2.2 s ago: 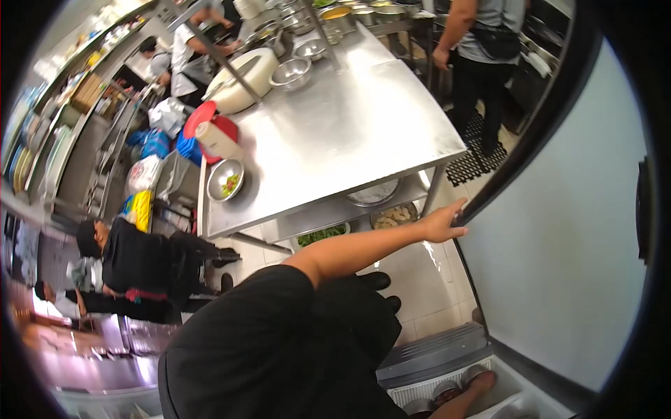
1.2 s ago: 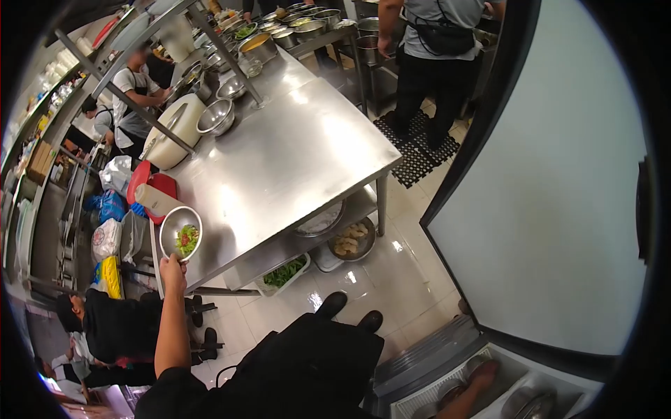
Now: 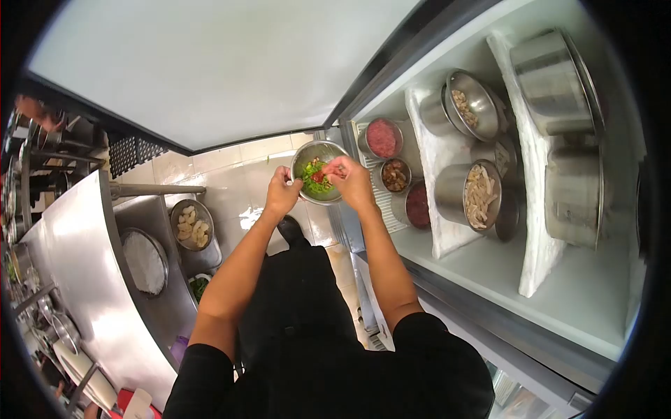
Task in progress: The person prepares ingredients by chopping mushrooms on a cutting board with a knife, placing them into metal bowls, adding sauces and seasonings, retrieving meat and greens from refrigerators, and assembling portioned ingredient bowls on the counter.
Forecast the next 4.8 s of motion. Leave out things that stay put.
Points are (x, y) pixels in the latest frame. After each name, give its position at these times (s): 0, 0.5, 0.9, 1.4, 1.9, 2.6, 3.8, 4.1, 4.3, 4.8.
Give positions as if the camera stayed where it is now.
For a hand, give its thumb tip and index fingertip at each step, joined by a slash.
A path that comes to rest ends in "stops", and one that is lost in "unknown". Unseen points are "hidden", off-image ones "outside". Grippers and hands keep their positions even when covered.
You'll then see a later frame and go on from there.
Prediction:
steel bowl with chopped green and red vegetables: (320, 172) (306, 180) (307, 174) (285, 180) (279, 182) (262, 183) (155, 403) (164, 415) stops
pinch of pink minced meat: (329, 170) (307, 179) (311, 173) (286, 179) (280, 182) (263, 181) (154, 401) (164, 411) stops
lump of pink minced meat: hidden hidden hidden hidden hidden (382, 133) (78, 331) (47, 343) (38, 312) (49, 304)
left hand: (299, 181)/(293, 179) (285, 191)/(280, 188) (285, 185)/(280, 183) (263, 192)/(258, 192) (258, 196)/(253, 197) (242, 199)/(236, 200) (174, 412)/(175, 413) (187, 418)/outside stops
right hand: (331, 175)/(330, 163) (318, 185)/(315, 172) (331, 174)/(331, 164) (378, 143)/(385, 141) (386, 138)/(386, 138) (380, 130)/(377, 127) (74, 331)/(75, 323) (47, 346)/(46, 343) (41, 317)/(40, 317) (34, 293)/(34, 289)

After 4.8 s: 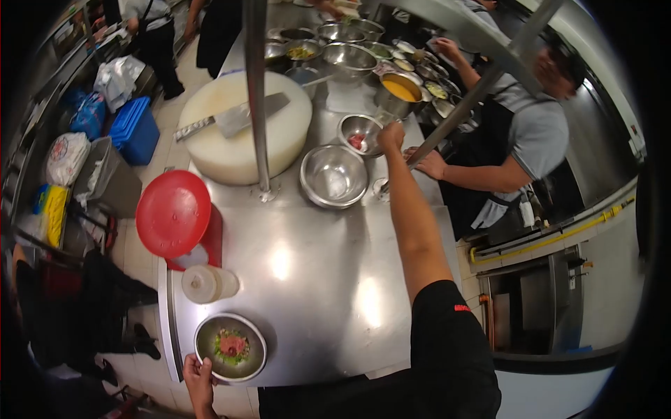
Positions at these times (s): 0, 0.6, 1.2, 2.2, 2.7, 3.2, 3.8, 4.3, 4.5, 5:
steel bowl with chopped green and red vegetables: (231, 348) (254, 339) (432, 248) stops
small steel mixing bowl: (361, 135) (360, 127) (356, 125) (410, 408) (412, 417) (418, 416) (422, 412) (405, 384) (383, 376) (287, 395)
gray freezer door: (545, 393) (545, 393) (545, 393) (545, 393) (545, 393) (545, 393) (545, 393) (545, 393) (545, 393) (501, 384)
pinch of pink minced meat: (234, 345) (257, 335) (436, 246) (436, 246) (436, 246) (436, 246) (436, 246) (436, 246) (436, 246) hidden
lump of pink minced meat: (356, 140) (365, 134) (352, 133) (414, 410) (416, 418) (420, 416) (424, 410) (401, 384) (377, 380) (278, 403)
left hand: (206, 359)/(204, 361) (227, 356)/(223, 359) (312, 312)/(304, 299) (409, 410)/(411, 406) (413, 418)/(413, 414) (419, 415)/(417, 412) (419, 410)/(425, 402) (403, 381)/(399, 369) (370, 380)/(365, 361) (255, 407)/(260, 386)
right hand: (383, 127)/(386, 128) (385, 140)/(384, 132) (384, 135)/(383, 141) outside outside outside outside (424, 395)/(426, 390) (459, 346)/(463, 340) (468, 342)/(471, 337)

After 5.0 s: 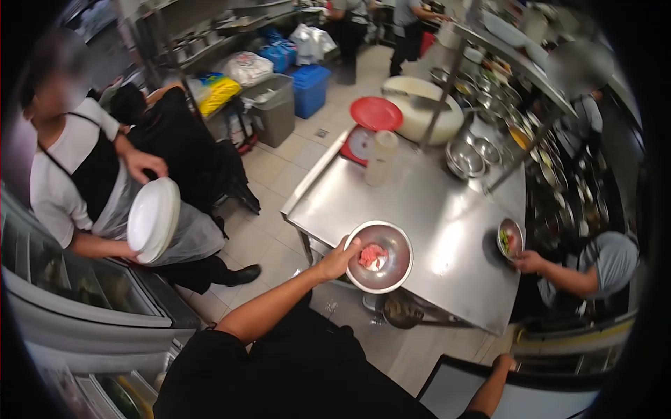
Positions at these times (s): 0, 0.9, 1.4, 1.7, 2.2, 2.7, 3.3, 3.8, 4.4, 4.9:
small steel mixing bowl: (377, 257) (301, 249) (288, 211) (269, 176) (228, 124) (221, 99) (200, 58) (189, 53) stops
gray freezer door: (514, 398) outside outside outside hidden hidden hidden hidden hidden hidden
lump of pink minced meat: (370, 255) (298, 245) (283, 208) (264, 174) (224, 124) (218, 102) (199, 60) (189, 55) stops
left hand: (357, 239)/(365, 237) (286, 225)/(298, 232) (266, 195)/(282, 197) (250, 168)/(261, 168) (216, 123)/(224, 126) (212, 102)/(216, 108) (192, 60)/(194, 64) (185, 55)/(185, 58) stops
right hand: (494, 367)/(498, 366) (310, 391)/(313, 392) (304, 408)/(305, 411) (280, 210)/(281, 206) (237, 120)/(241, 118) (223, 94)/(219, 93) (180, 42)/(180, 43) (177, 40)/(177, 41) (177, 51)/(175, 52) (181, 41)/(179, 43)

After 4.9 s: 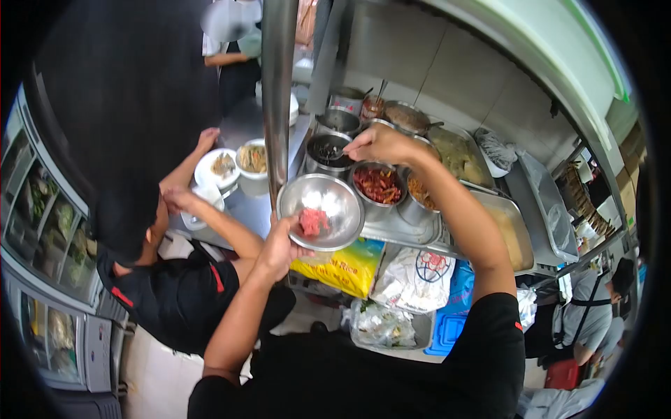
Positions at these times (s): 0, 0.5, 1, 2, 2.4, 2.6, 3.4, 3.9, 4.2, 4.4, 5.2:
small steel mixing bowl: (320, 212) (319, 214) (323, 209) (323, 211) (325, 213) (328, 218) (343, 161) (351, 146) (350, 150) (346, 157) (405, 334)
metal spoon: (341, 153) (329, 201) (357, 151) (348, 161) (348, 161) (348, 161) hidden hidden hidden hidden hidden
metal spoon: hidden hidden hidden hidden hidden (338, 124) (362, 106) (367, 136) (377, 125) (369, 97) hidden
lump of pink minced meat: (311, 221) (311, 226) (313, 221) (314, 221) (317, 222) (320, 226) (335, 177) (345, 164) (342, 168) (337, 173) (405, 338)
left hand: (294, 215)/(310, 213) (291, 215)/(315, 219) (294, 212)/(315, 214) (296, 217)/(302, 210) (294, 215)/(313, 218) (294, 219)/(314, 220) (318, 169)/(338, 169) (331, 154)/(345, 159) (327, 159)/(340, 161) (324, 164)/(339, 165) (389, 321)/(399, 322)
right hand: (354, 157)/(348, 153) (359, 212)/(343, 202) (376, 156)/(368, 151) (348, 119)/(346, 117) (355, 116)/(355, 112) (345, 122)/(345, 120) (381, 110)/(377, 111) (395, 145)/(391, 140) (400, 130)/(395, 132) (397, 108)/(396, 110) (536, 306)/(529, 299)

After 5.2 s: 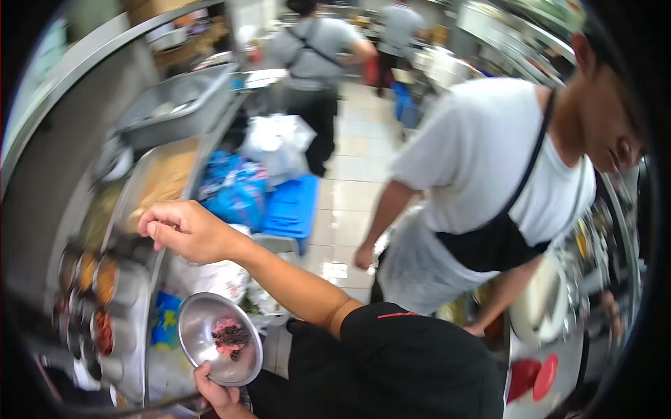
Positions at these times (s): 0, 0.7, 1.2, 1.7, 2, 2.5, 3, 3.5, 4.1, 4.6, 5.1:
small steel mixing bowl: (220, 338) (370, 269) (389, 239) (445, 176) (468, 171) (476, 161) (504, 162) (516, 157) (485, 125) (475, 122) (470, 111)
lump of pink minced meat: (225, 337) (352, 279) (371, 249) (432, 183) (457, 179) (465, 169) (498, 165) (511, 156) hidden hidden hidden
handful of green and orange vegetable strips: hidden hidden hidden (554, 198) (549, 196) (546, 202) (554, 200) (528, 141) (484, 120) (471, 116) (466, 106)
left hand: (200, 363)/(210, 342) (327, 277)/(341, 276) (354, 242)/(361, 245) (422, 170)/(423, 176) (448, 167)/(451, 173) (457, 159)/(460, 165) (492, 155)/(494, 162) (508, 150)/(509, 154) (477, 120)/(477, 122) (443, 64)/(442, 63) (438, 50)/(437, 48)
right hand: (151, 227)/(147, 235) (446, 197)/(436, 201) (493, 186)/(495, 193) (568, 211)/(569, 210) (547, 206)/(547, 198) (542, 211)/(544, 209) (555, 207)/(555, 204) (530, 149)/(529, 148) (498, 126)/(501, 128) (483, 125)/(484, 125) (478, 114)/(478, 113)

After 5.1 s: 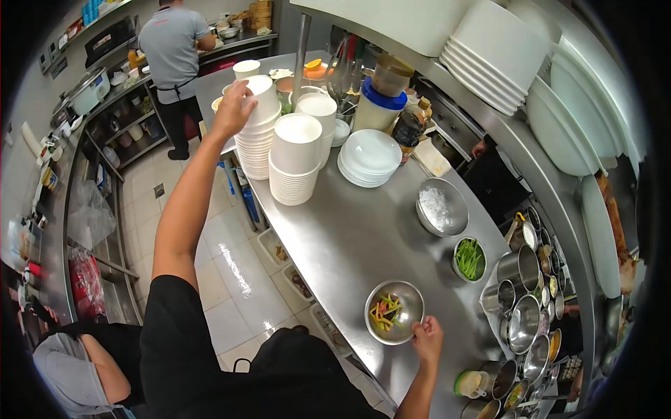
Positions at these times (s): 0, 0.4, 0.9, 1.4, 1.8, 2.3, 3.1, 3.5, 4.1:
small steel mixing bowl: (394, 312) (404, 300) (390, 315) (398, 317) (421, 310) (446, 329) hidden hidden hidden
white paper bowl: (260, 96) (255, 126) hidden hidden hidden (438, 345) hidden hidden hidden
handful of green and orange vegetable strips: (385, 311) (395, 300) (385, 318) (392, 319) (416, 316) (441, 335) hidden hidden hidden
left hand: (254, 101)/(250, 93) (222, 125)/(231, 126) (361, 306)/(362, 303) (377, 311)/(375, 317) (402, 306)/(398, 313) (415, 366)/(415, 360) unknown
right hand: (416, 323)/(418, 324) (427, 315)/(429, 315) (413, 324)/(413, 324) (397, 329)/(401, 321) (465, 351)/(465, 351) (525, 404)/(524, 405) outside outside outside

